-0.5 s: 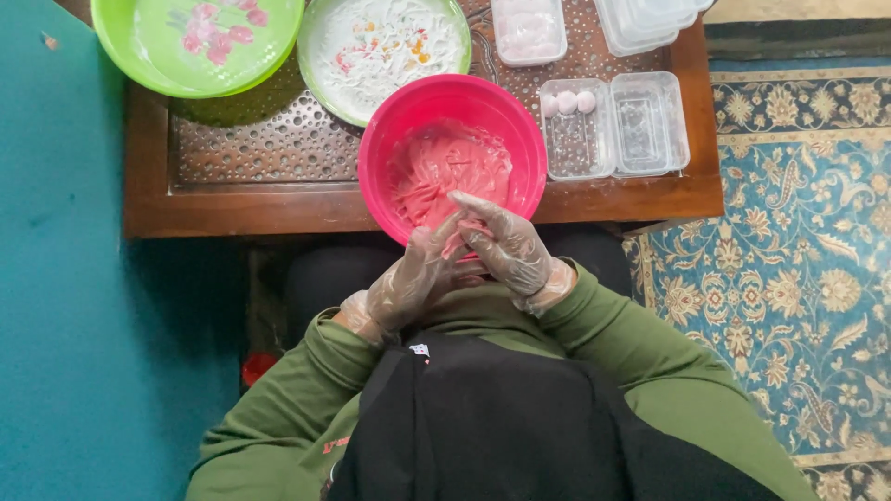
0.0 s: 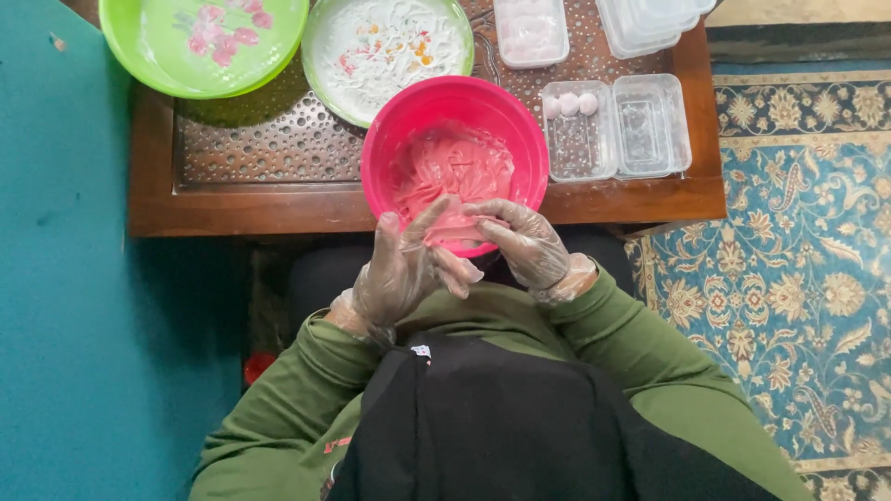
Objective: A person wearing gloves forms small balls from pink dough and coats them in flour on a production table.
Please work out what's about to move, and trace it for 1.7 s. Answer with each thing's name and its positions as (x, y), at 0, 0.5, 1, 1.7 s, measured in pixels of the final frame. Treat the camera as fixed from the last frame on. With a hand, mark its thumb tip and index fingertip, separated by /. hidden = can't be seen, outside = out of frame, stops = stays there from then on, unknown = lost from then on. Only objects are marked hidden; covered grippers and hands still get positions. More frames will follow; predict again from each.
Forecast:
small piece of pink dough: (454, 228) (457, 246) (465, 234) (460, 240)
left hand: (377, 218)/(445, 194) (423, 224)/(465, 210) (463, 249)/(478, 231) (448, 243)/(463, 219)
right hand: (481, 218)/(472, 202) (466, 237)/(439, 225) (466, 224)/(460, 215) (449, 247)/(439, 225)

